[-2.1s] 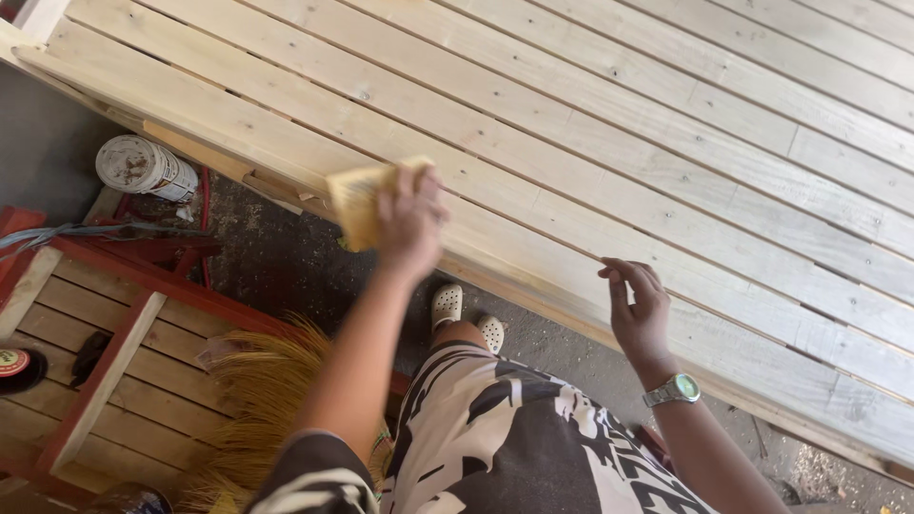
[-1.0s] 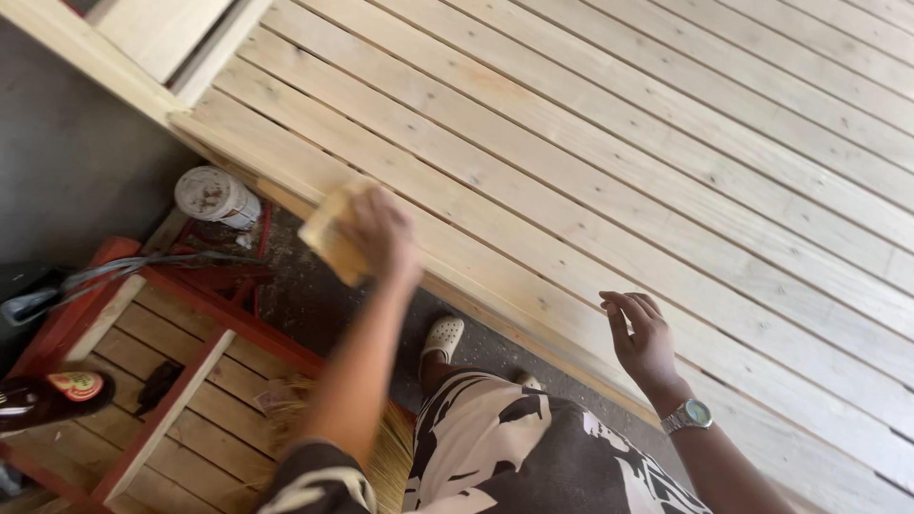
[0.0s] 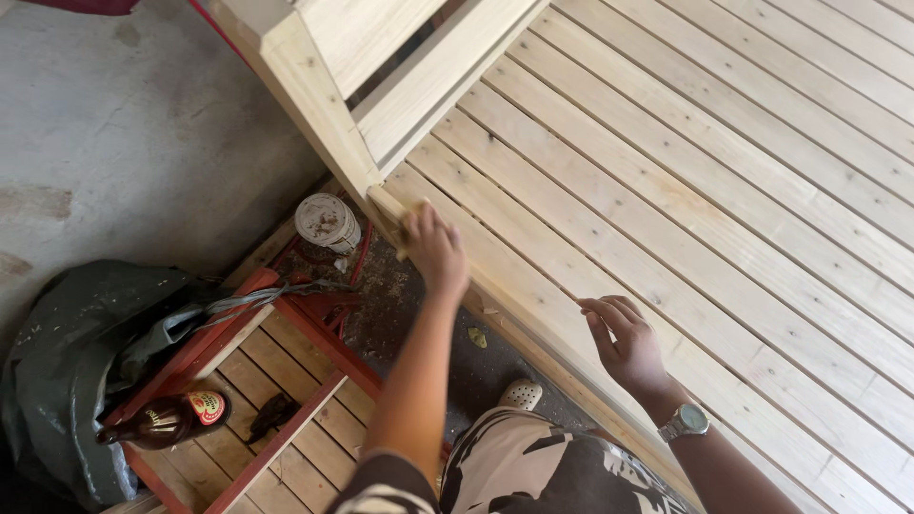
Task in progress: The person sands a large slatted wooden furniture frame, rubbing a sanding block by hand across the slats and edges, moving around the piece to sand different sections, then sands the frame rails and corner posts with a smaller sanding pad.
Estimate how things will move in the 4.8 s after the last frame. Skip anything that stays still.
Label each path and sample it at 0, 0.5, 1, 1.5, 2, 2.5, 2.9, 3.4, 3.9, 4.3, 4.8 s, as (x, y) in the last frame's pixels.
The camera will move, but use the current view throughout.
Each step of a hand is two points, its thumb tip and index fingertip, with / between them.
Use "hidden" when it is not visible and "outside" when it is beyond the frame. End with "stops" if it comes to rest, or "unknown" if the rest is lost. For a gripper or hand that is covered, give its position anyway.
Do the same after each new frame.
yellow sandpaper sheet: (413, 227) (432, 244) (434, 246) (497, 292) (451, 201) (543, 268) (576, 299) (531, 246) (651, 340) (512, 253) (685, 401)
left hand: (451, 226)/(438, 217) (457, 235)/(458, 230) (466, 239)/(453, 221) (533, 296)/(519, 270) (491, 189)/(475, 168) (543, 308)/(566, 279) (562, 344)/(588, 341) (520, 287)/(533, 291) (648, 388)/(661, 379) (495, 296)/(511, 302) (651, 437)/(664, 458)
right hand: (591, 317)/(584, 306) (574, 312)/(568, 304) (658, 358)/(651, 348) (656, 365)/(647, 356) (691, 349)/(681, 340) (700, 364)/(692, 358) (711, 373)/(705, 364) (697, 383)/(692, 376) (691, 416)/(687, 407) (737, 450)/(732, 441) outside

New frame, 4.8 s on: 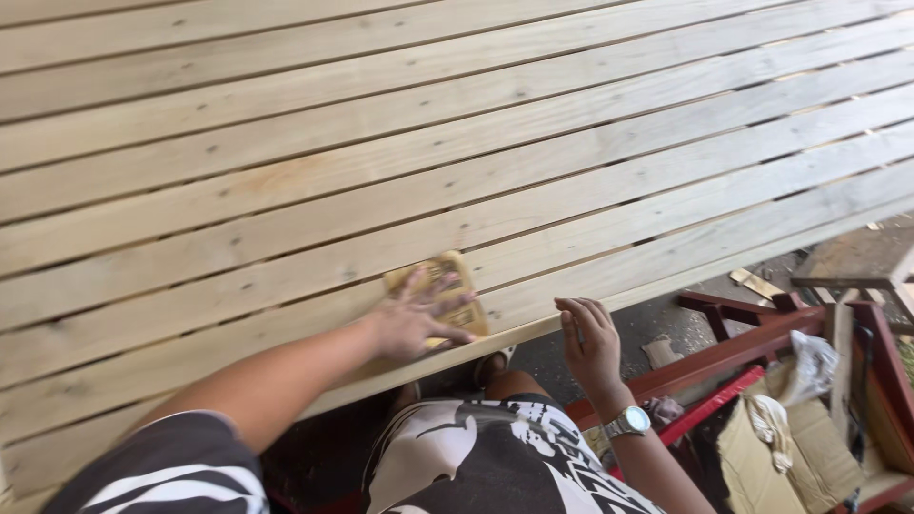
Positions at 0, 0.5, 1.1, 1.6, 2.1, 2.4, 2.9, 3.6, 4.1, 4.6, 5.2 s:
yellow sandpaper sheet: (436, 297) (531, 269) (666, 231) (599, 250) (631, 241) (321, 328) (550, 245) (276, 316) (640, 197) (512, 240) (468, 229)
left hand: (441, 349)/(466, 345) (542, 316)/(558, 309) (652, 266)/(695, 265) (600, 286)/(632, 283) (632, 282)/(654, 273) (352, 366)/(373, 340) (568, 293)/(584, 279) (315, 364)/(338, 342) (662, 243)/(674, 227) (542, 286)/(553, 252) (495, 263)/(509, 234)
right hand: (566, 309)/(559, 299) (657, 271)/(649, 263) (713, 290)/(713, 277) (720, 311)/(721, 296) (702, 318)/(702, 303) (606, 292)/(604, 275) (587, 314)/(585, 298) (584, 305)/(590, 287) (640, 294)/(644, 270) (688, 272)/(694, 249) (672, 249)/(685, 221)

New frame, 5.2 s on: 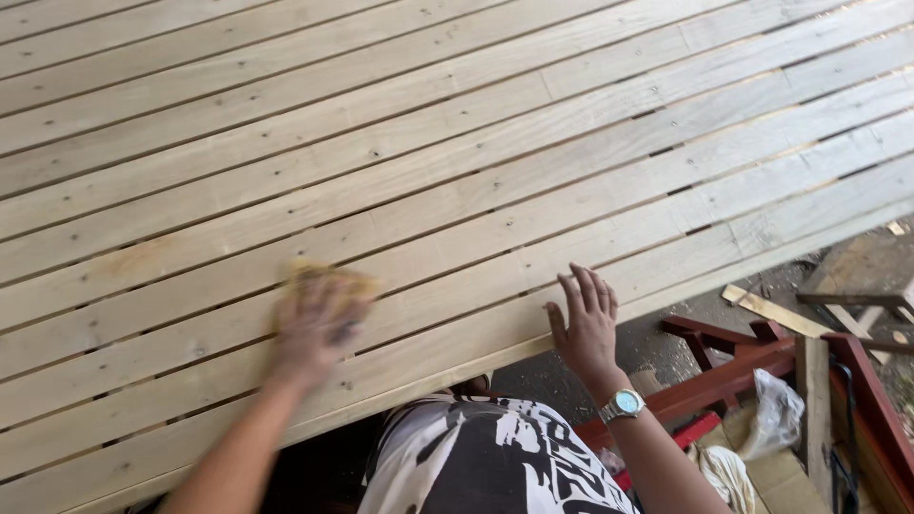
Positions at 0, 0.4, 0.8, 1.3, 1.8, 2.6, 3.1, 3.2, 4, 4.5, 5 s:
yellow sandpaper sheet: (326, 296) (441, 230) (337, 271) (183, 337) outside (28, 358) outside outside (137, 305) outside outside
left hand: (360, 326)/(374, 296) (466, 271)/(475, 246) (361, 303)/(371, 284) (218, 333)/(182, 309) (8, 409)/outside (94, 332)/(65, 315) (36, 314)/(6, 303) (47, 300)/(12, 292) (150, 308)/(138, 283) (17, 305)/outside (43, 297)/(20, 276)
right hand: (549, 304)/(562, 272) (494, 310)/(506, 274) (454, 299)/(468, 266) (317, 333)/(319, 296) (301, 332)/(302, 296) (320, 333)/(325, 296) (285, 323)/(285, 285) (300, 324)/(302, 286) (265, 324)/(266, 289) (287, 321)/(293, 285) (251, 331)/(250, 296)

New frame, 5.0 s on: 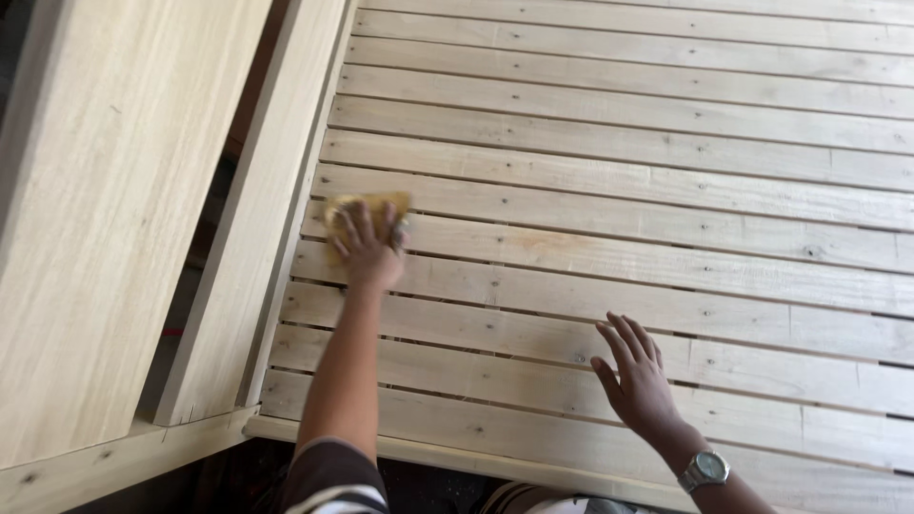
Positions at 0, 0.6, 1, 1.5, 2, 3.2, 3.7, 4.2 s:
yellow sandpaper sheet: (366, 223) (344, 203) (600, 248) (404, 234) (827, 288) (776, 224) (846, 208) (564, 167)
left hand: (405, 231)/(390, 204) (380, 208)/(358, 181) (603, 277)/(612, 235) (445, 250)/(442, 220) (852, 331)/(862, 311) (792, 257)/(776, 216) (882, 246)/(879, 228) (596, 185)/(575, 148)
right hand: (594, 360)/(601, 325) (634, 360)/(646, 325) (684, 393)/(701, 360) (749, 401)/(767, 369) (864, 403)/(883, 370) outside outside (745, 312)/(761, 281)

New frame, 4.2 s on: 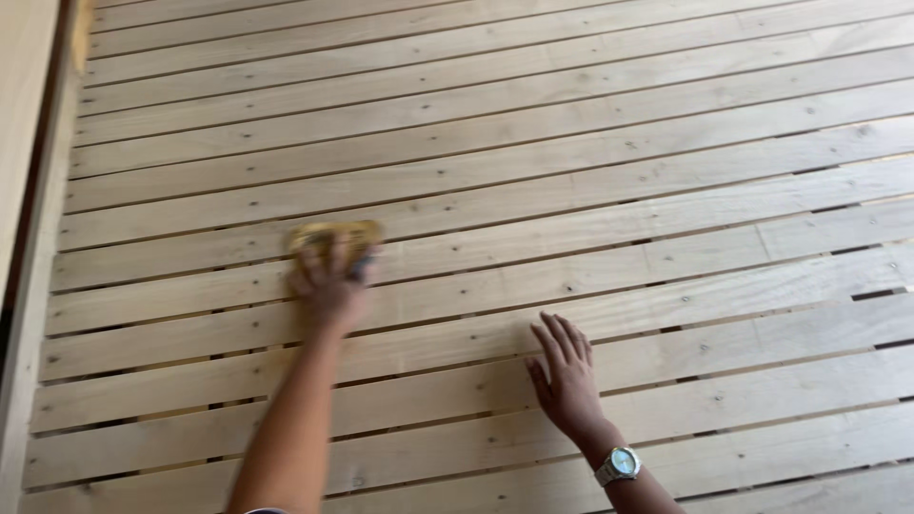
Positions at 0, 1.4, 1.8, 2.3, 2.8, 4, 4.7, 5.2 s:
yellow sandpaper sheet: (334, 251) (325, 289) (109, 341) (124, 338) (374, 290) (238, 325) (364, 246) (238, 239)
left hand: (374, 259)/(343, 227) (352, 305)/(358, 286) (162, 327)/(159, 320) (178, 342)/(162, 322) (408, 284)/(411, 283) (290, 312)/(295, 293) (413, 259)/(403, 231) (267, 214)/(268, 221)
right hand: (531, 359)/(537, 323) (390, 335)/(390, 301) (438, 354)/(444, 324) (493, 369)/(504, 336) (465, 379)/(469, 348) (453, 362)/(457, 329) (433, 269)/(443, 234) (427, 277)/(439, 242)

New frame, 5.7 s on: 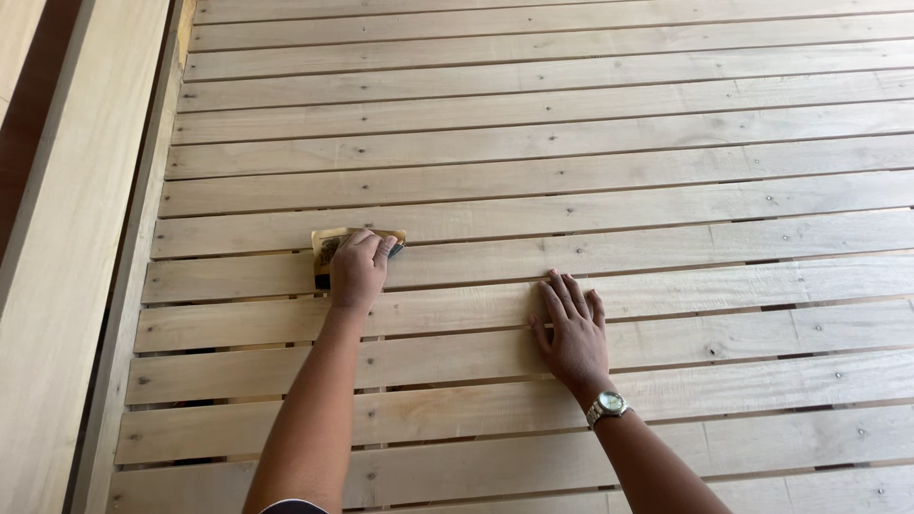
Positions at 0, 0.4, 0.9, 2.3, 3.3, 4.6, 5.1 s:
yellow sandpaper sheet: (354, 254) (471, 245) (190, 271) (309, 230) (503, 262) (379, 217) (210, 230)
left hand: (392, 238)/(383, 249) (511, 238)/(505, 245) (247, 274)/(218, 249) (332, 218)/(321, 201) (521, 267)/(520, 247) (400, 245)/(401, 245) (230, 255)/(227, 247)

